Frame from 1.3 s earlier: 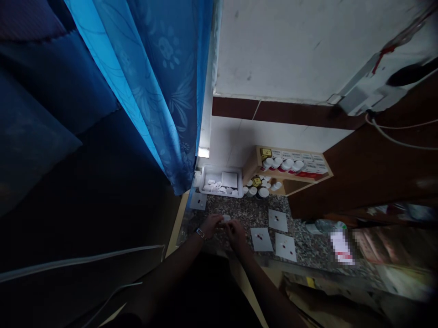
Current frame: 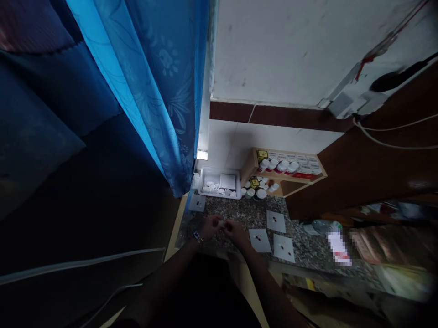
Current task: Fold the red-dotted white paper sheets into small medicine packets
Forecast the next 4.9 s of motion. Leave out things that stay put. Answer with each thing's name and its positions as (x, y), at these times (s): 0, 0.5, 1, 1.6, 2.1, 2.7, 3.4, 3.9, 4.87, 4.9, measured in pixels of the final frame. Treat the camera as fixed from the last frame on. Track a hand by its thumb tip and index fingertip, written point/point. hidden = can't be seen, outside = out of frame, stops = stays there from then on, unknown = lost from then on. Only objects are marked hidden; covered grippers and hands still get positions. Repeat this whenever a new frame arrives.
left hand: (222, 228)/(222, 222) (219, 229)/(222, 229) (218, 227)/(220, 230) (222, 224)/(219, 227) (222, 225)/(221, 224) (223, 222)/(223, 222) (223, 225)/(221, 227) (224, 224)/(222, 223) (223, 218)/(219, 227) (222, 218)/(219, 227)
right hand: (225, 228)/(224, 229) (225, 229)/(222, 230) (224, 228)/(221, 229) (224, 225)/(222, 224) (226, 226)/(224, 226) (227, 224)/(225, 225) (226, 226)/(224, 227) (226, 223)/(226, 218) (222, 221)/(225, 227) (222, 221)/(225, 227)

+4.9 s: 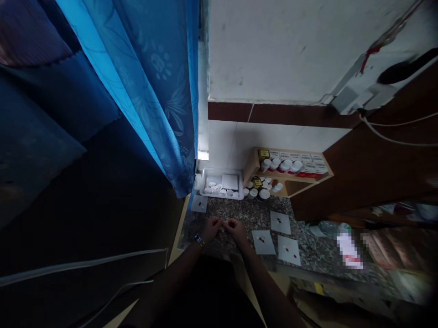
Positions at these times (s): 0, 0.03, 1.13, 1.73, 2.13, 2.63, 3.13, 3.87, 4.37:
folded white paper packet: (224, 222) (225, 222) (224, 198) hidden hidden hidden hidden hidden hidden
red-dotted white paper sheet: (199, 204) (199, 204) (199, 204) (199, 204) (200, 205) (214, 221) stops
left hand: (224, 220)/(221, 228) (223, 220)/(220, 228) (212, 212)/(215, 212) (200, 219)/(203, 216) (199, 228)/(202, 222) (214, 247)/(217, 235) (216, 252)/(220, 238) (217, 253)/(219, 236) (214, 241)/(215, 226)
right hand: (223, 223)/(227, 229) (222, 223)/(226, 228) (228, 199)/(226, 200) (215, 204)/(213, 201) (207, 219)/(203, 215) (227, 238)/(220, 232) (225, 242)/(221, 233) (220, 233)/(216, 226) (225, 238)/(219, 230)

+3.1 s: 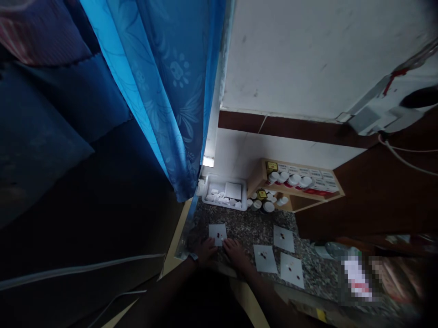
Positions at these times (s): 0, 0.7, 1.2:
left hand: (214, 264)/(219, 249) (215, 265)/(219, 247) (213, 252)/(215, 236)
right hand: (225, 254)/(221, 244) (220, 244)/(216, 236) (224, 249)/(218, 240)

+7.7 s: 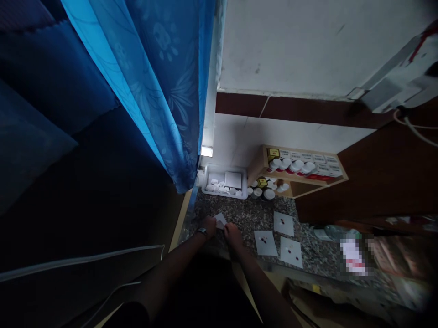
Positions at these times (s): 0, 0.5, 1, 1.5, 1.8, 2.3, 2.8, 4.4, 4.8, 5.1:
left hand: (216, 224)/(215, 226) (215, 220)/(215, 219) (219, 234)/(218, 221) (217, 231)/(216, 218) (215, 230)/(214, 216) (218, 242)/(222, 237) (219, 250)/(223, 245) (217, 230)/(216, 233) (216, 229)/(219, 229) (214, 227)/(217, 223)
right hand: (225, 228)/(224, 230) (225, 223)/(225, 225) (225, 222)/(225, 223) (225, 227)/(219, 220) (223, 233)/(220, 224) stops

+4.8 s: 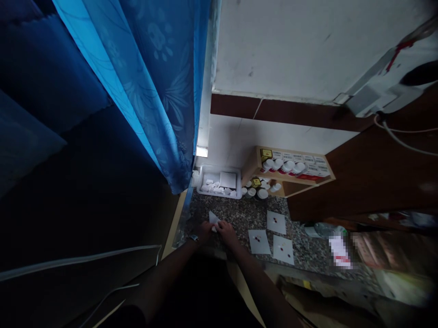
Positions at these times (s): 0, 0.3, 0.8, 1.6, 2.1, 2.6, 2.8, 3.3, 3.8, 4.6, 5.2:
left hand: (211, 229)/(214, 229) (209, 227)/(212, 223) (209, 225)/(210, 221) (212, 227)/(216, 219) (214, 238)/(216, 223) (212, 238)/(215, 224) (213, 237)/(215, 223) (209, 222)/(210, 214) (213, 220)/(213, 219) stops
right hand: (218, 232)/(214, 226) (218, 232)/(215, 226) (217, 225)/(218, 226) (217, 223)/(218, 225) (217, 229)/(216, 220) (211, 238)/(217, 226) (213, 235)/(217, 224) stops

